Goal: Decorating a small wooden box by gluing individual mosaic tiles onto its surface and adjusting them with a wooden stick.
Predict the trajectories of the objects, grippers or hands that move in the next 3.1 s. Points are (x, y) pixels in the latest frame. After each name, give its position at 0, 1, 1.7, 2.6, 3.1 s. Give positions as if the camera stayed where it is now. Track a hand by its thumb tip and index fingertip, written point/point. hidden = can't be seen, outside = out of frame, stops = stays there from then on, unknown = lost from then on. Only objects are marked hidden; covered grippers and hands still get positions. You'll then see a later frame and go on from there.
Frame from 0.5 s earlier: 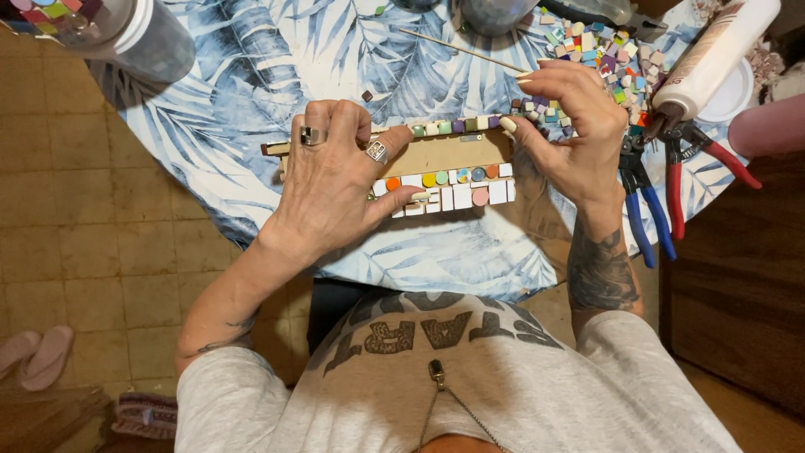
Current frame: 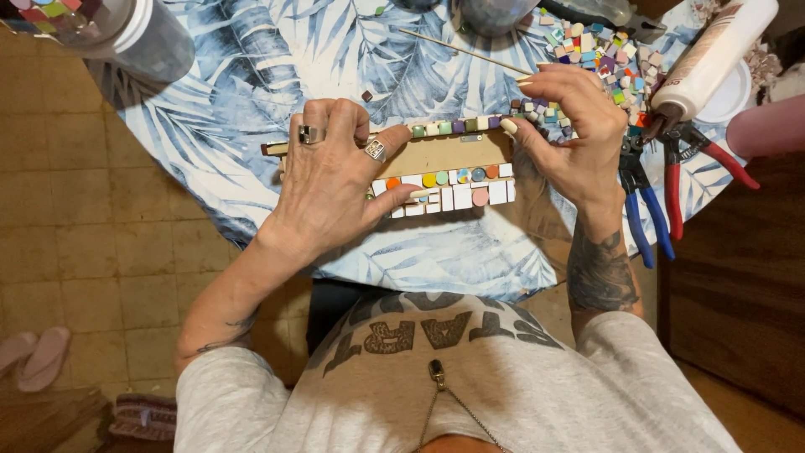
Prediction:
left hand: (418, 190)/(397, 133) (394, 202)/(364, 147) (466, 288)/(461, 271) (456, 272)/(463, 266) (391, 250)/(386, 239)
right hand: (505, 114)/(525, 88) (557, 129)/(566, 129) (589, 182)/(561, 201) (554, 165)/(564, 156) (541, 117)/(557, 115)

